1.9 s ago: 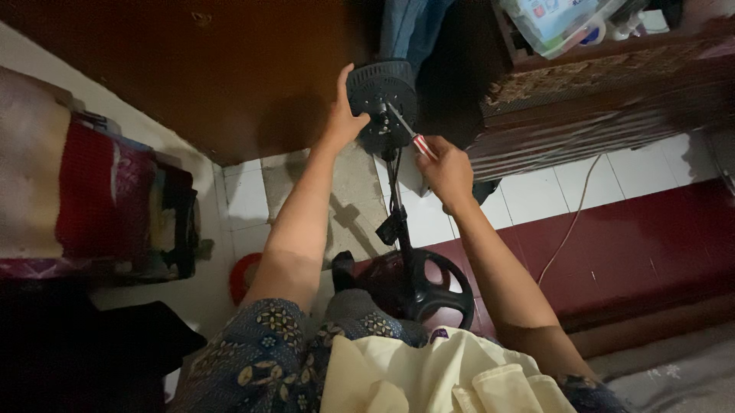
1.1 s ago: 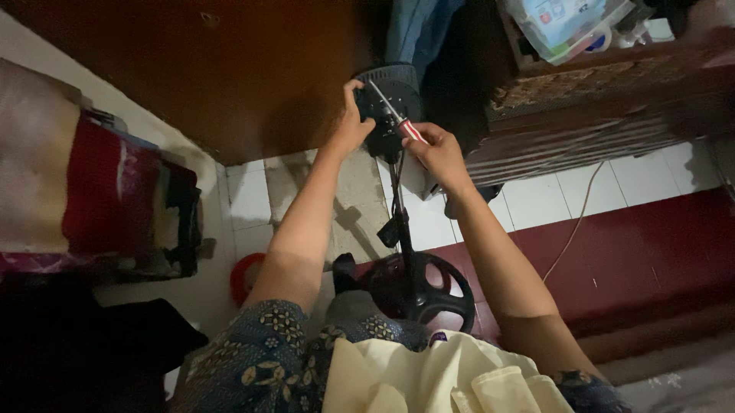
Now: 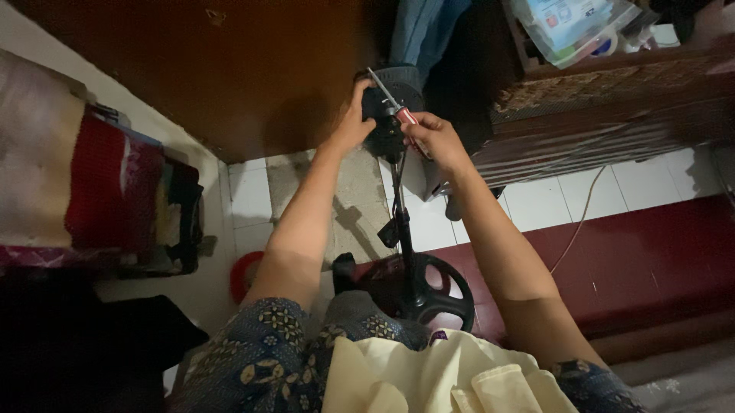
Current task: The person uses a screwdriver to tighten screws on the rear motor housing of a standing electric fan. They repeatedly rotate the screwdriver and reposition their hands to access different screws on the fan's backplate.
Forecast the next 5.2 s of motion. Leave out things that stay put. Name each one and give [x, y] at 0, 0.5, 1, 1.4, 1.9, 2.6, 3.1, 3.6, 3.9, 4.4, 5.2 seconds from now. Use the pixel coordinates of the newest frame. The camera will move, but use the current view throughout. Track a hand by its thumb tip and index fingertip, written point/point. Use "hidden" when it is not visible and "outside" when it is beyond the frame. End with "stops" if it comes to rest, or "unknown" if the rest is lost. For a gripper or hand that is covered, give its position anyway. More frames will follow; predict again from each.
red and white handled screwdriver: [402, 112] [410, 108] [514, 150] [532, 113] [521, 122] [458, 102] [414, 96] [414, 95] [405, 100] [417, 92] [420, 90]
right hand: [405, 128]/[401, 121] [413, 124]/[408, 118] [493, 154]/[498, 152] [513, 115]/[520, 114] [505, 121]/[513, 121] [435, 108]/[438, 103] [400, 107]/[407, 103] [400, 105]/[410, 102] [402, 104]/[408, 103] [406, 102]/[413, 101] [403, 101]/[417, 100]

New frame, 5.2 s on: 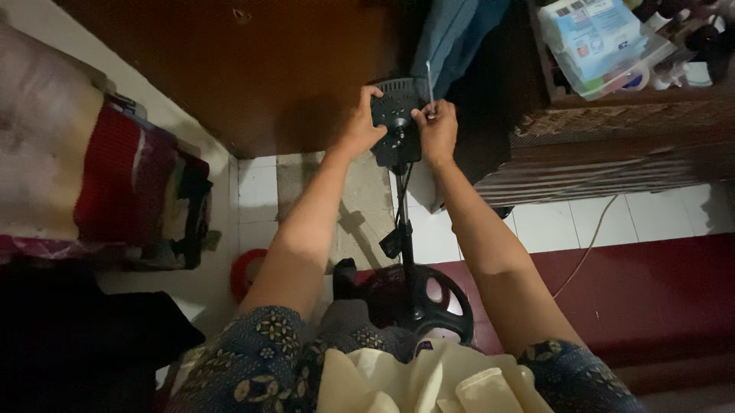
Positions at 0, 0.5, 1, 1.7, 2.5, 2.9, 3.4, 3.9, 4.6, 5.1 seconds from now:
red and white handled screwdriver: [432, 102] [432, 100] [436, 102] [440, 191] [438, 155] [435, 153] [435, 150] [437, 141] stops
left hand: [379, 128]/[376, 95] [386, 118]/[370, 80] [407, 112]/[386, 75] stops
right hand: [414, 112]/[428, 112] [413, 113]/[435, 102] [413, 112]/[433, 104] [444, 164]/[429, 176] [434, 166]/[445, 156] [433, 163]/[443, 153] [434, 164]/[444, 150] [439, 148]/[446, 144] [435, 134]/[435, 156] [427, 147]/[451, 161]

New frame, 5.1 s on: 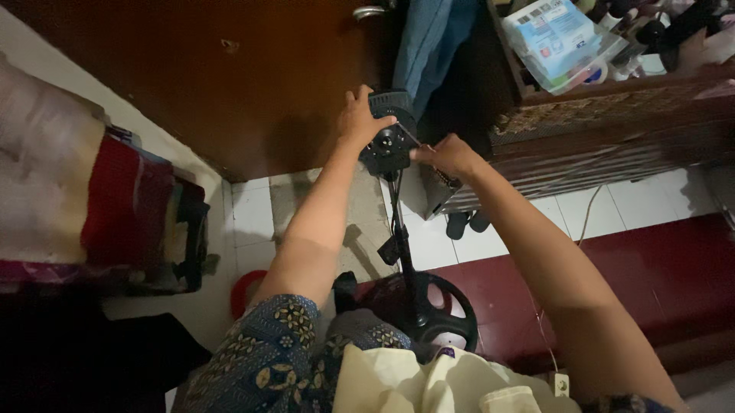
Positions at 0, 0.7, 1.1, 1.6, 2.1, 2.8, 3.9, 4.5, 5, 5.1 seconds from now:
red and white handled screwdriver: [425, 150] [424, 158] [422, 154] [426, 150] [433, 146] [432, 143] [430, 158] [439, 140] [437, 153] [436, 153]
left hand: [393, 121]/[370, 92] [394, 120]/[371, 89] [394, 119]/[371, 89] [393, 118]/[372, 90] [393, 115]/[379, 97] stops
right hand: [416, 156]/[439, 168] [418, 147]/[422, 168] [419, 145]/[426, 166] [418, 144]/[430, 169] [442, 155]/[449, 148] [439, 156]/[442, 148] [425, 141]/[426, 157] [448, 155]/[455, 140] [430, 161]/[437, 167] [432, 158]/[443, 167]

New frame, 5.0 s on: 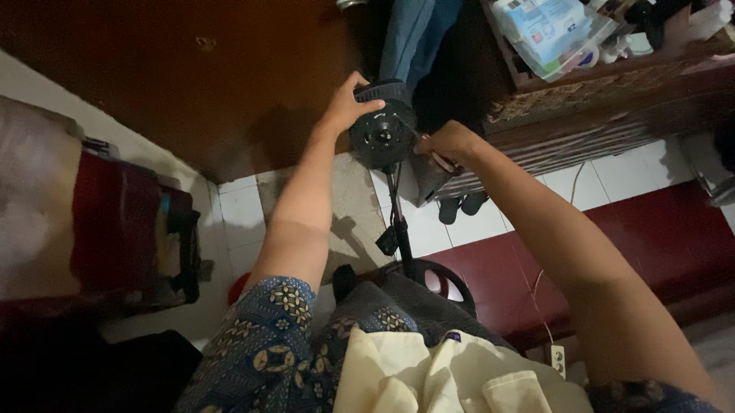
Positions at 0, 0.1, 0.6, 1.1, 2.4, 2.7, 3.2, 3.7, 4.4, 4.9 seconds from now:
red and white handled screwdriver: [425, 141] [424, 141] [422, 147] [418, 149] [428, 151] [427, 158] [429, 166] [429, 177] [436, 177] [431, 187]
black standing fan without blades: [384, 126] [383, 127] [382, 126] [381, 127] [392, 129] [390, 132] [393, 137] [393, 147] stops
left hand: [381, 105]/[367, 88] [382, 104]/[367, 87] [381, 105]/[367, 87] [381, 104]/[367, 87] [391, 110]/[378, 90] [390, 112]/[379, 89] [392, 118]/[389, 89] [400, 129]/[387, 102] [399, 130]/[400, 99] [397, 136]/[400, 105]
right hand: [418, 149]/[426, 154] [421, 146]/[432, 154] [411, 148]/[420, 157] [411, 139]/[415, 156] [427, 150]/[431, 161] [425, 161]/[440, 168] [434, 162]/[432, 179] [427, 181]/[432, 191] [434, 184]/[441, 182] [428, 194]/[440, 196]

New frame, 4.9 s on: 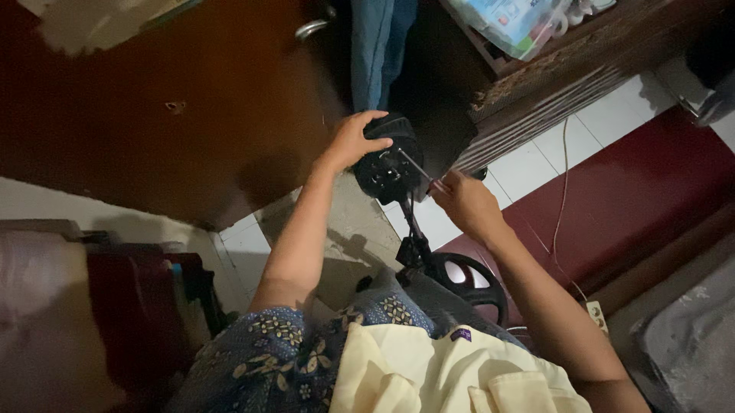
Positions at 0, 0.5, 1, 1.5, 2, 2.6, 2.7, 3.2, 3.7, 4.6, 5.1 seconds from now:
red and white handled screwdriver: [434, 184] [432, 188] [434, 202] [438, 211] [435, 216] [486, 222] [494, 219] [512, 216] [524, 221] [510, 229] [499, 226]
black standing fan without blades: [388, 161] [390, 163] [392, 170] [400, 174] [397, 186] [423, 194] [427, 196] [445, 196] [460, 192] stops
left hand: [389, 144]/[383, 114] [393, 145]/[387, 116] [395, 153]/[388, 124] [404, 158]/[397, 124] [394, 173]/[414, 166] [433, 180]/[447, 178] [436, 181]/[449, 179] [455, 182]/[470, 179] [471, 179]/[477, 137] stops
right hand: [434, 191]/[446, 190] [430, 194]/[446, 187] [433, 199]/[430, 207] [456, 215]/[444, 211] [456, 222]/[447, 214] [539, 225]/[509, 231] [554, 236]/[523, 225] [554, 234]/[541, 227] [542, 250]/[556, 232] [532, 264]/[530, 242] [521, 242]/[511, 235]

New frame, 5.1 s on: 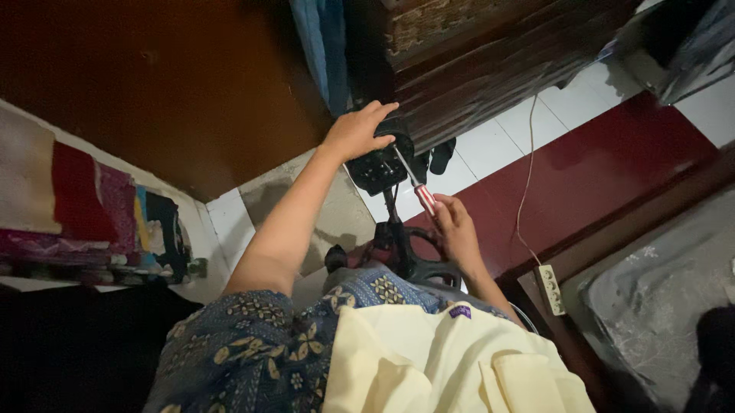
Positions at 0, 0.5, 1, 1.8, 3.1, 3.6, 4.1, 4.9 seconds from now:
red and white handled screwdriver: [420, 190] [432, 187] [434, 191] [436, 188] [420, 200] [430, 198] [435, 196] [435, 201]
right hand: [438, 205]/[433, 200] [442, 204]/[446, 197] [446, 216]/[451, 207] [443, 201]/[453, 191] [427, 205]/[425, 217] [437, 200]/[432, 210] [443, 195]/[436, 208] [437, 206]/[441, 211]

